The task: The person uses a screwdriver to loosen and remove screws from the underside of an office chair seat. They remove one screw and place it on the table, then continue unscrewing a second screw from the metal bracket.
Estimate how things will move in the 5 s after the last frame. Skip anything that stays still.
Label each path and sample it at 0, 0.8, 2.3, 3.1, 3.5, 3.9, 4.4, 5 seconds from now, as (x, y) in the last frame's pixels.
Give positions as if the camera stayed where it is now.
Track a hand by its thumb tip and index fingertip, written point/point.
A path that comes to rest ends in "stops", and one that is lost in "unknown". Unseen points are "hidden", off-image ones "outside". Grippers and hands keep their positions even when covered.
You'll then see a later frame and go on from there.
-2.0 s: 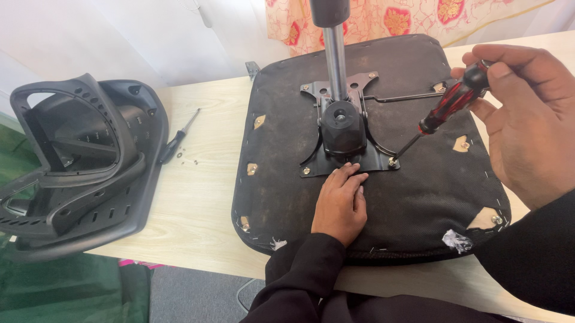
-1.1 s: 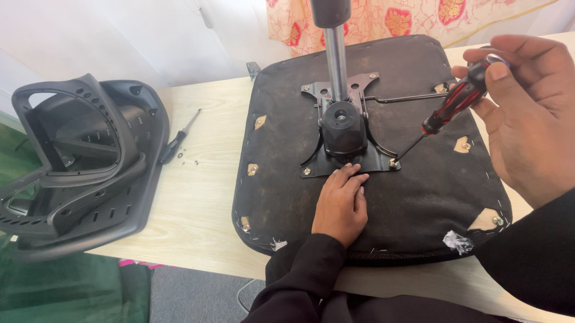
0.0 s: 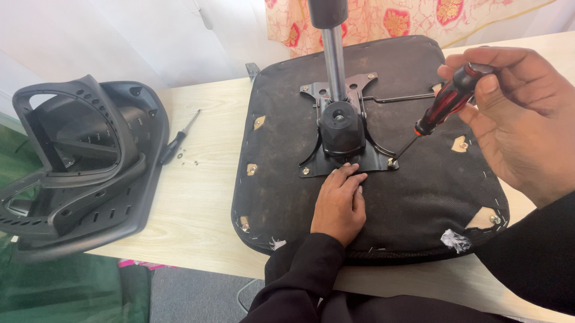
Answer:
red and black screwdriver: (444, 105) (445, 107) (462, 106) (454, 107) stops
right hand: (485, 78)/(476, 59) (493, 72)/(477, 62) (501, 75)/(526, 55) (488, 89)/(503, 57) (492, 85)/(500, 62) (501, 80)/(502, 55) (505, 80)/(507, 59) (493, 85)/(496, 63)

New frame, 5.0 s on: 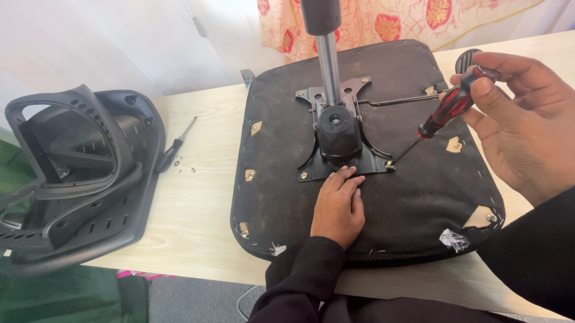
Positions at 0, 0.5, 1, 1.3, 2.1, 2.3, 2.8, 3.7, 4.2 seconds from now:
red and black screwdriver: (448, 109) (446, 107) (447, 108) (445, 107) (448, 108) (452, 110) (450, 109) (459, 117) (455, 113)
right hand: (481, 87)/(483, 66) (492, 79)/(484, 59) (490, 76)/(484, 64) (498, 75)/(484, 63) (500, 76)/(484, 60) (486, 80)/(486, 53) (501, 77)/(501, 59) (479, 94)/(492, 64) (489, 84)/(501, 65)

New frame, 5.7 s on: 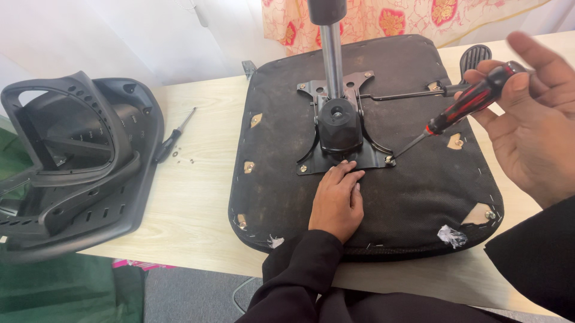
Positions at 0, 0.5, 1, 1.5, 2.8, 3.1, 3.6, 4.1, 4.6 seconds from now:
red and black screwdriver: (461, 107) (461, 107) (460, 106) (458, 103) (468, 102) (473, 104) (464, 106) (478, 114) (481, 115)
right hand: (517, 77)/(516, 46) (501, 81)/(503, 52) (504, 72)/(511, 53) (516, 71)/(509, 53) (509, 78)/(510, 61) (521, 78)/(516, 60) (502, 81)/(510, 64) (530, 96)/(535, 73) (509, 109)/(533, 74)

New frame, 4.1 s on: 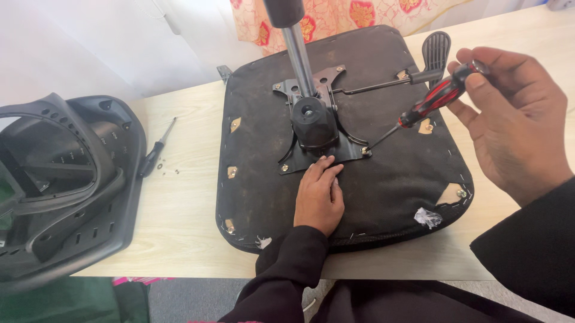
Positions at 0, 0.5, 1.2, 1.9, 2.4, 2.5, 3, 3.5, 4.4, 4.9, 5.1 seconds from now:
red and black screwdriver: (432, 100) (436, 100) (420, 95) stops
right hand: (475, 79)/(478, 56) (459, 92)/(477, 57) (459, 74)/(454, 48) (459, 68)/(465, 48) (469, 64)/(466, 46) (457, 64)/(462, 45) (466, 58)/(469, 36) (470, 62)/(470, 39) (450, 65)/(454, 42) (451, 64)/(459, 43) (456, 65)/(460, 44)

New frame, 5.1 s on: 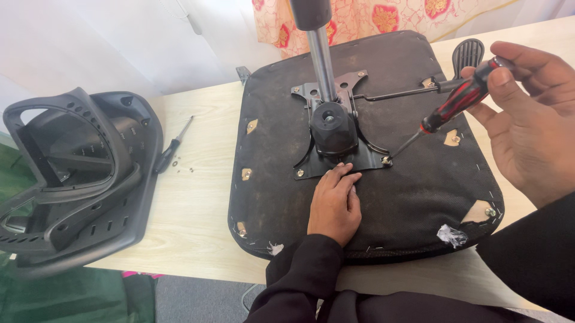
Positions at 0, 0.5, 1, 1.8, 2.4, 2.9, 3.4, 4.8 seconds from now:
right hand: (499, 74)/(503, 52) (493, 73)/(502, 62) (501, 71)/(506, 54) (500, 72)/(499, 55) (493, 80)/(499, 51) (511, 71)/(508, 49) (512, 75)/(507, 55) (500, 72)/(513, 51)

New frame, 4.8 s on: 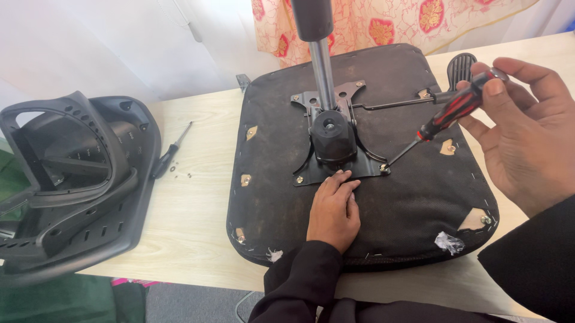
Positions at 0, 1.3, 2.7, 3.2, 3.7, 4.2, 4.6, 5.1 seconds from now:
red and black screwdriver: (452, 111) (454, 110) (463, 120) (454, 116) (452, 118) (469, 124) (482, 123) (492, 135)
right hand: (493, 84)/(505, 65) (503, 81)/(505, 63) (500, 90)/(508, 68) (500, 90)/(493, 72) (495, 93)/(495, 72) (541, 98)/(508, 94) (515, 94)/(518, 83) (533, 108)/(538, 107)

